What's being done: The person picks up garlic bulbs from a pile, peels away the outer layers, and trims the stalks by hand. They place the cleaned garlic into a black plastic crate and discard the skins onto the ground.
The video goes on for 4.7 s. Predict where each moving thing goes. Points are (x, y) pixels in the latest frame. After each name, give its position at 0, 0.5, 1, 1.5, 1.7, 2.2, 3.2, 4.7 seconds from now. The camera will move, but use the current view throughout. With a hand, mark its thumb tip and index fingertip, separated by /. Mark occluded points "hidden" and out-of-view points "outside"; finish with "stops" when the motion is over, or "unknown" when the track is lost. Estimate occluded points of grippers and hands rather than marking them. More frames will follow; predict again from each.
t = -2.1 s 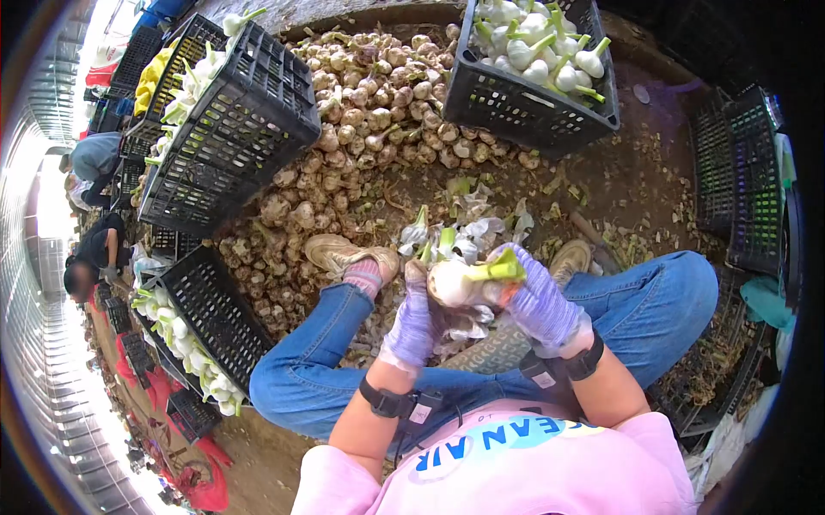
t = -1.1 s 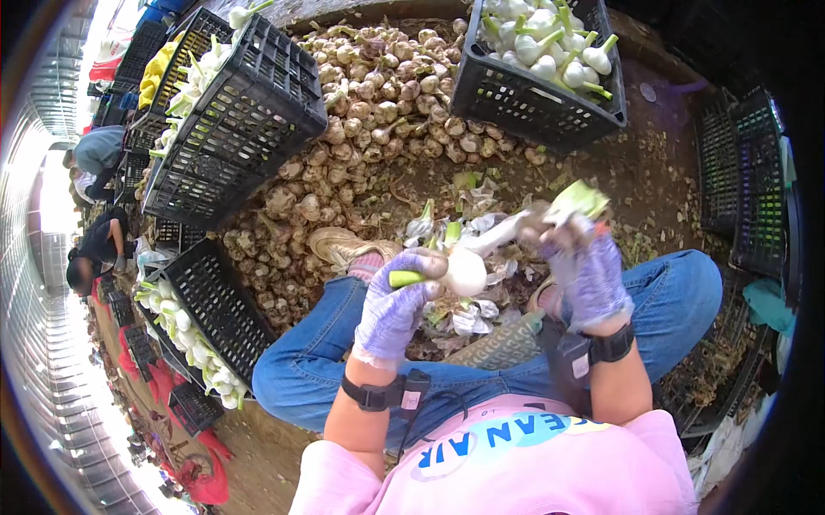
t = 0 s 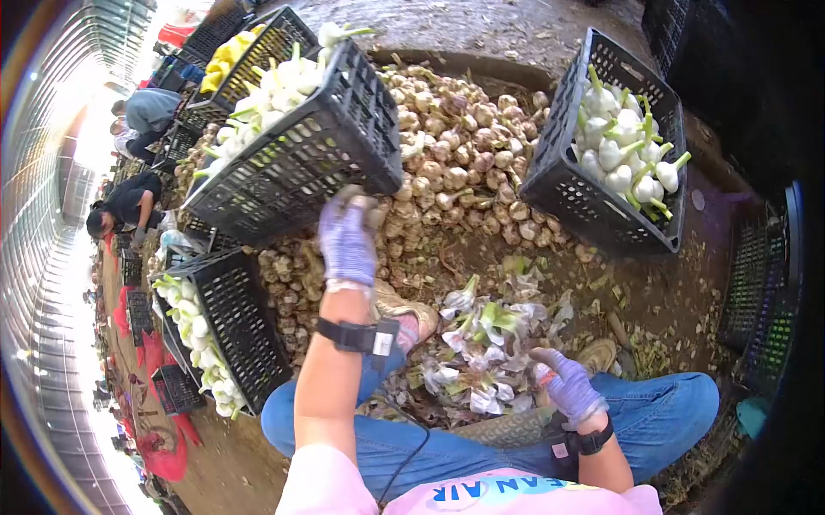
garlic bulb with green stalk: hidden hidden (519, 311) (514, 404) (511, 409) (513, 381) (508, 383) (492, 270)
left hand: (362, 198)/(358, 188) (450, 152)/(444, 137) (527, 339)/(518, 305) (515, 425)/(510, 394) (511, 430)/(509, 397) (488, 371)/(510, 355) (484, 387)/(491, 363) (510, 250)/(499, 230)
right hand: (547, 376)/(536, 354) (550, 348)/(543, 331) (558, 337)/(548, 319) (542, 394)/(531, 380) (541, 402)/(531, 395) (536, 394)/(534, 378) (627, 364)/(615, 343) (550, 332)/(551, 316)

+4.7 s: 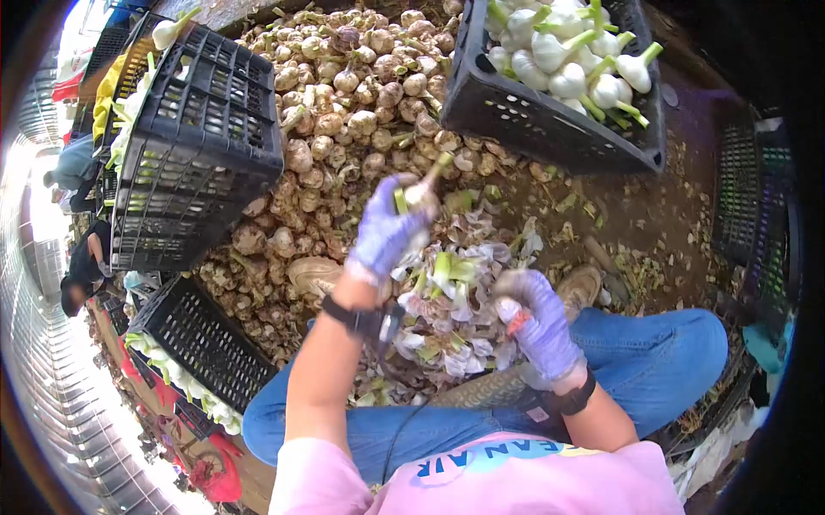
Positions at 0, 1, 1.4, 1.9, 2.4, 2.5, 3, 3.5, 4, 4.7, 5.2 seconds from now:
garlic bulb with green stalk: (415, 237) (432, 436) (434, 436) (449, 433) (435, 423) (434, 425) (427, 441) (427, 447) (428, 452) stops
garlic bulb with green stalk: (420, 200) (458, 422) (457, 416) (462, 389) (457, 383) (458, 389) (457, 405) (464, 407) (454, 420) (466, 409) (453, 426)
left hand: (432, 208)/(414, 181) (471, 437)/(458, 407) (469, 445)/(453, 392) (456, 401)/(455, 355) (442, 391)/(440, 360) (439, 389)/(437, 363) (435, 415)/(429, 392) (450, 416)/(450, 403) (432, 426)/(423, 404) (451, 423)/(456, 419) (422, 433)/(414, 407)
right hand: (501, 309)/(501, 286) (484, 423)/(474, 389) (480, 423)/(472, 395) (489, 395)/(489, 369) (472, 420)/(468, 397) (481, 424)/(475, 406) (497, 424)/(505, 386) (472, 429)/(478, 406) (519, 399)/(510, 391) (472, 423)/(482, 401) (491, 423)/(493, 409)

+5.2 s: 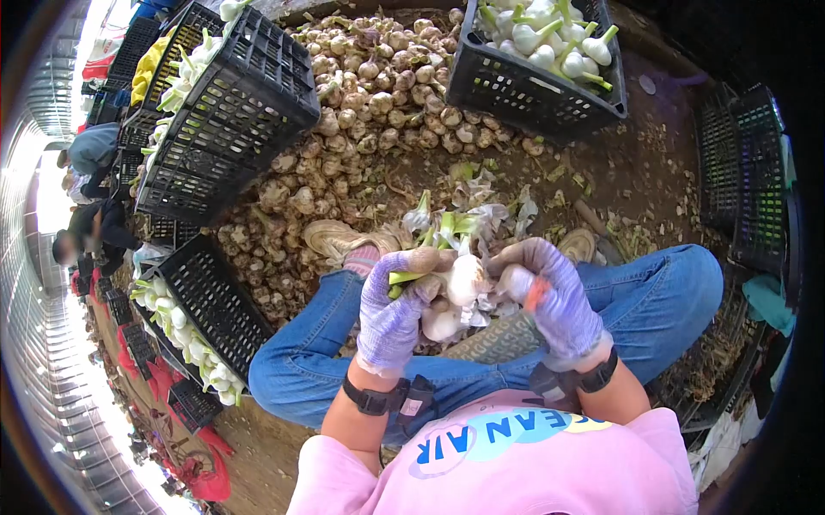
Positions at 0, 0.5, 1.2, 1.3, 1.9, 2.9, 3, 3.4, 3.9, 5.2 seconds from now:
garlic bulb with green stalk: (441, 322) (430, 311) (426, 300) (424, 288) (115, 141) hidden hidden hidden hidden hidden
garlic bulb with green stalk: (465, 279) (427, 264) (427, 261) (424, 241) (118, 127) hidden hidden hidden hidden hidden
small garlic bulb with thin stalk: hidden hidden hidden hidden hidden (436, 142) (446, 169) (460, 273) (450, 293) (457, 270)
left hand: (436, 286)/(428, 261) (392, 262)/(392, 225) (403, 242)/(400, 217) (390, 237)/(390, 214) (119, 133)/(108, 122) (448, 149)/(427, 129) (458, 180)/(439, 149) (475, 309)/(445, 245) (431, 291)/(461, 270) (438, 295)/(427, 265)
right hand: (501, 273)/(500, 265) (516, 263)/(508, 256) (438, 303)/(438, 286) (426, 317)/(425, 301) (499, 280)/(495, 274) (496, 239)/(493, 229) (490, 239)/(487, 222) (489, 262)/(476, 247) (485, 293)/(486, 276) (593, 213)/(578, 191)

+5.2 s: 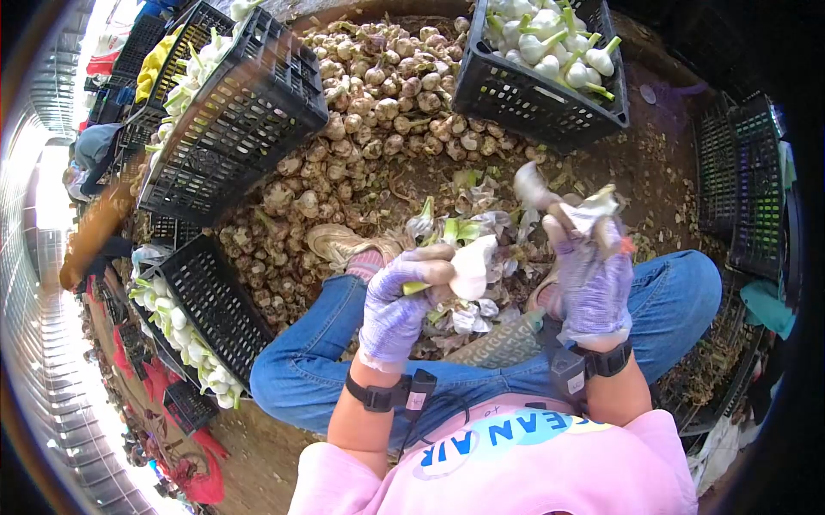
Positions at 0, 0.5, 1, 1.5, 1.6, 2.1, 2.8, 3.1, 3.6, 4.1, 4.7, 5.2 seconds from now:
small garlic bulb with thin stalk: (468, 273) (459, 254) (479, 252) (428, 189) (432, 170) (437, 210) (446, 309) (432, 323) (446, 311) (446, 314) (440, 325) (446, 304)
left hand: (450, 297)/(439, 267) (427, 269)/(445, 256) (453, 263)/(457, 250) (420, 169)/(423, 169) (432, 142)/(426, 144) (440, 139)/(430, 126) (481, 311)/(460, 246) (464, 316)/(445, 252) (443, 271)/(458, 254) (443, 278)/(457, 253) (458, 303)/(454, 242) (447, 276)/(450, 250)
right hand: (598, 219)/(584, 198) (487, 291)/(491, 257) (494, 269)/(500, 246) (512, 234)/(515, 223) (511, 229)/(509, 217) (515, 214)/(508, 204) (495, 268)/(483, 248) (492, 288)/(481, 271) (497, 283)/(489, 253) (497, 278)/(489, 257) (510, 280)/(504, 238) (524, 261)/(530, 242)

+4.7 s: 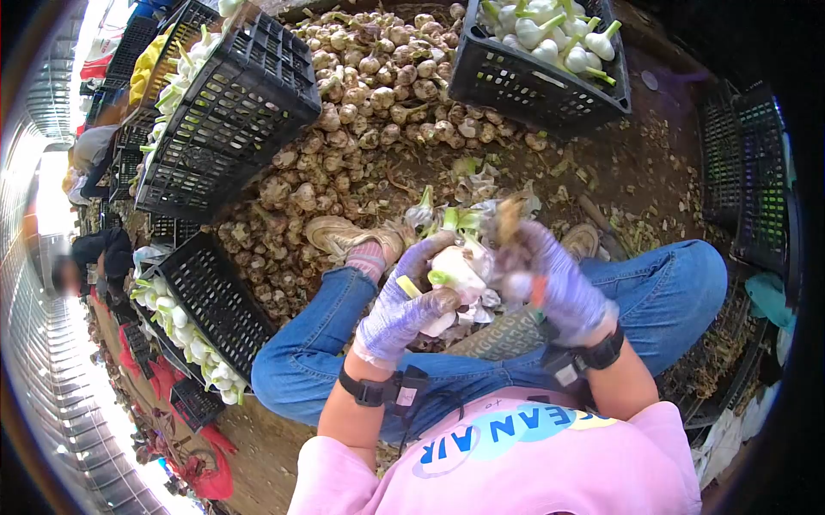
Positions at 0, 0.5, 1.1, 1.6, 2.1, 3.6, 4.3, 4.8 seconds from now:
small garlic bulb with thin stalk: (437, 321) (443, 298) (421, 310) (424, 182) (437, 152) (447, 324) (440, 333) (433, 292)
large pinkish garlic bulb: (459, 272) (470, 269) (450, 296) (436, 148) (563, 38) stops
garlic bulb with green stalk: hidden hidden hidden hidden (444, 127) (473, 291) (467, 298) (469, 277)
left hand: (454, 298)/(450, 234) (443, 270)/(447, 241) (417, 290)/(429, 245) (397, 138)/(413, 122) (443, 138)/(434, 129) (477, 319)/(472, 269) (463, 309)/(467, 270) (461, 293)/(456, 257)
right hand: (509, 273)/(503, 229) (524, 252)/(530, 233) (501, 288)/(496, 253) (481, 293)/(479, 282) (506, 237)/(502, 226) (498, 297)/(486, 272) (506, 300)/(491, 277) (552, 243)/(534, 228)

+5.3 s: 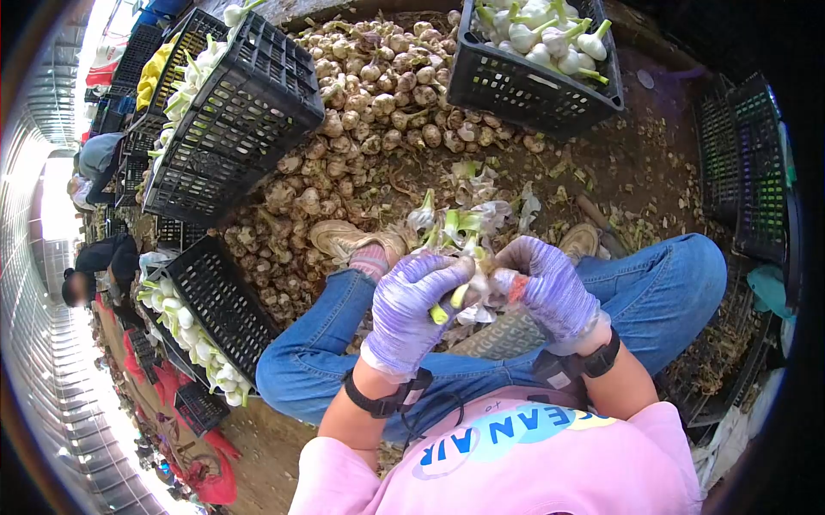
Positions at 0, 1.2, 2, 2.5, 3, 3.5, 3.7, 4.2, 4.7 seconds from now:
small garlic bulb with thin stalk: (447, 306) (427, 279) hidden hidden hidden hidden hidden hidden hidden
garlic bulb with green stalk: (474, 281) (446, 247) hidden hidden hidden hidden hidden hidden hidden
purple-tinged garlic bulb: hidden hidden hidden hidden (478, 240) (473, 279) (468, 281) (471, 262) (459, 256)
left hand: (470, 296)/(467, 266) (412, 246)/(412, 227) (342, 106)/(339, 101) (476, 139)/(459, 125) (484, 260)/(468, 213) (485, 310)/(459, 256) (462, 283)/(463, 258) (448, 246)/(467, 241) (430, 236)/(450, 229)
right hand: (492, 280)/(495, 269) (477, 282)/(469, 273) (495, 258)/(490, 249) (504, 221)/(505, 206) (500, 228)/(493, 214) (500, 273)/(491, 259) (498, 289)/(495, 271) (525, 258)/(494, 246) (593, 216)/(556, 201)

